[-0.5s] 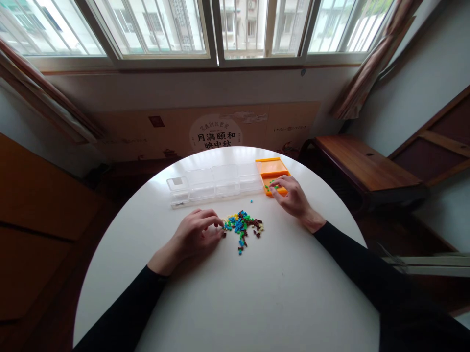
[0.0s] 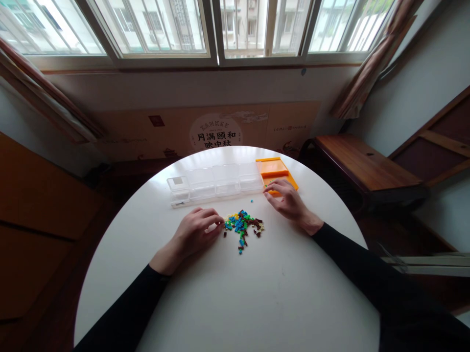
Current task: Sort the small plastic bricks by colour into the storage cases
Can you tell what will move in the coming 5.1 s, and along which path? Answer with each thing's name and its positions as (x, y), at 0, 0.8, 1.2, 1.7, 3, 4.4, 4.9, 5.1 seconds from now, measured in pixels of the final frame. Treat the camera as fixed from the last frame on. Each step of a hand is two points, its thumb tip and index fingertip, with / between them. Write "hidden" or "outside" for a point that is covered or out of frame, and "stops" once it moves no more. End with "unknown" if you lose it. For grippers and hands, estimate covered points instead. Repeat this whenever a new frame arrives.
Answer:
left hand: (222, 223)/(223, 225) (233, 214)/(233, 218) (234, 215)/(234, 220) (235, 215)/(234, 220) (230, 221)/(232, 222) (236, 222)/(235, 225) (234, 224)/(233, 224) (234, 222)/(233, 222)
right hand: (267, 194)/(265, 195) (236, 221)/(237, 217) (236, 219)/(238, 218) (236, 219)/(236, 217) (241, 229)/(242, 225) (241, 222)/(240, 218) stops

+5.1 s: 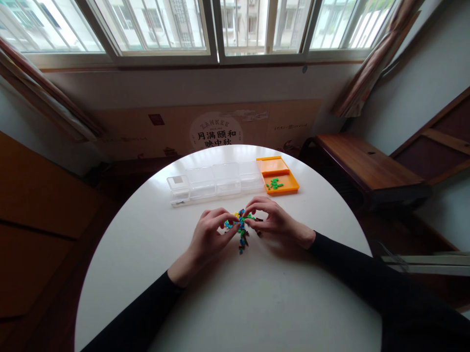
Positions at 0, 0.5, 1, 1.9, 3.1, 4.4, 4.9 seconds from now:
small green brick: (242, 219) (241, 219) (241, 218) (247, 211) (242, 218) (281, 182) hidden
left hand: (240, 223)/(238, 223) (239, 221)/(237, 221) (238, 221)/(239, 220) (237, 220)/(238, 219) (241, 223)/(242, 224) (228, 221)/(232, 221) (228, 226)/(232, 226)
right hand: (246, 222)/(245, 220) (244, 220)/(243, 222) (244, 218)/(245, 224) (249, 213)/(250, 212) (243, 224)/(243, 222) (281, 181)/(282, 183) (278, 185)/(277, 187)

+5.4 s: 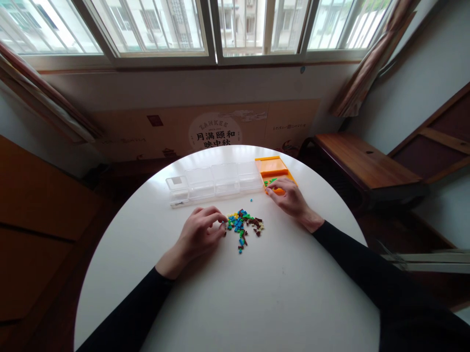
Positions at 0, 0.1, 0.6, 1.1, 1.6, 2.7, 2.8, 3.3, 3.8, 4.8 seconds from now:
small green brick: hidden hidden hidden hidden (229, 226) (238, 219) (238, 218) (247, 212) (275, 181) hidden
left hand: (223, 223)/(226, 225) (223, 221)/(227, 222) (224, 223)/(229, 224) (224, 225)/(228, 227) (227, 224)/(228, 226) (235, 223)/(236, 220) (234, 222)/(234, 220) (226, 221)/(226, 224) (224, 222)/(226, 222) (235, 231)/(237, 232)
right hand: (268, 189)/(268, 192) (267, 190)/(267, 193) (267, 191)/(267, 194) (266, 192)/(265, 195) (265, 194)/(264, 197) (240, 224)/(240, 222) (241, 222)/(241, 220) (247, 216)/(248, 214) (276, 182)/(277, 183) (265, 192)/(265, 194)

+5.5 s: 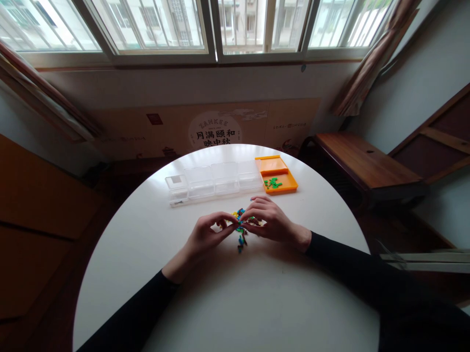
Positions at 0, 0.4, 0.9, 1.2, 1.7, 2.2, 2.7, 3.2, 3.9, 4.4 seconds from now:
small green brick: (239, 222) (246, 211) (249, 209) (264, 190) (274, 183) hidden hidden hidden hidden hidden
left hand: (238, 225)/(237, 223) (232, 222)/(231, 222) (232, 224)/(231, 223) (230, 231)/(232, 224) (225, 222)/(226, 225) (230, 230)/(229, 229) (228, 227)/(231, 228) (230, 220)/(229, 222) (237, 225)/(236, 225) (237, 224)/(237, 225)
right hand: (241, 226)/(242, 224) (248, 214)/(248, 215) (250, 211)/(251, 213) (267, 191)/(266, 192) (276, 185)/(276, 186) (272, 188)/(272, 190) (270, 189)/(270, 191) (263, 198)/(262, 201) (240, 226)/(242, 225) (241, 224)/(243, 224)

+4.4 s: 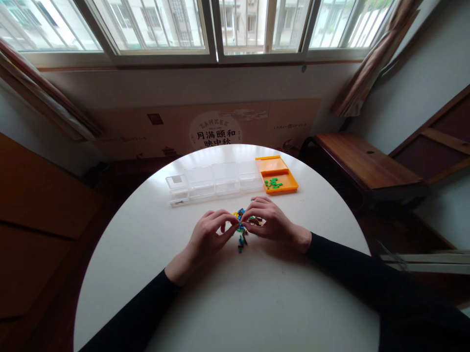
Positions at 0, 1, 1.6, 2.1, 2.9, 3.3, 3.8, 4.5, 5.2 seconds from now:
small green brick: (240, 223) (260, 193) (273, 183) hidden hidden hidden hidden hidden hidden
small green brick: hidden hidden hidden hidden (240, 219) (239, 218) (240, 219) (249, 209) (260, 196)
left hand: (238, 225)/(238, 225) (234, 227)/(234, 228) (233, 235)/(235, 234) (233, 229)/(236, 232) (238, 219)/(238, 222) (239, 219)/(239, 221) (239, 220)/(239, 222) (231, 222)/(231, 223) (233, 228)/(234, 227)
right hand: (242, 225)/(244, 224) (263, 194)/(263, 196) (274, 186)/(274, 187) (270, 190)/(268, 193) (240, 226)/(242, 224) (240, 223)/(242, 221) (241, 223)/(243, 221) (251, 211)/(254, 212) (263, 196)/(262, 198)

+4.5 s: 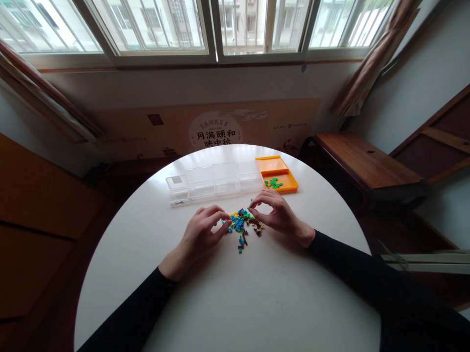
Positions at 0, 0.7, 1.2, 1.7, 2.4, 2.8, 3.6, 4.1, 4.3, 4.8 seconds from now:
small green brick: (248, 208) (259, 196) (279, 181) hidden hidden hidden hidden hidden hidden hidden
right hand: (250, 210)/(252, 211) (262, 196)/(261, 197) (279, 182)/(280, 183) (263, 199)/(262, 201) (249, 220)/(249, 218) (249, 219)/(248, 218) (248, 220)/(247, 218) (246, 221)/(247, 219) stops

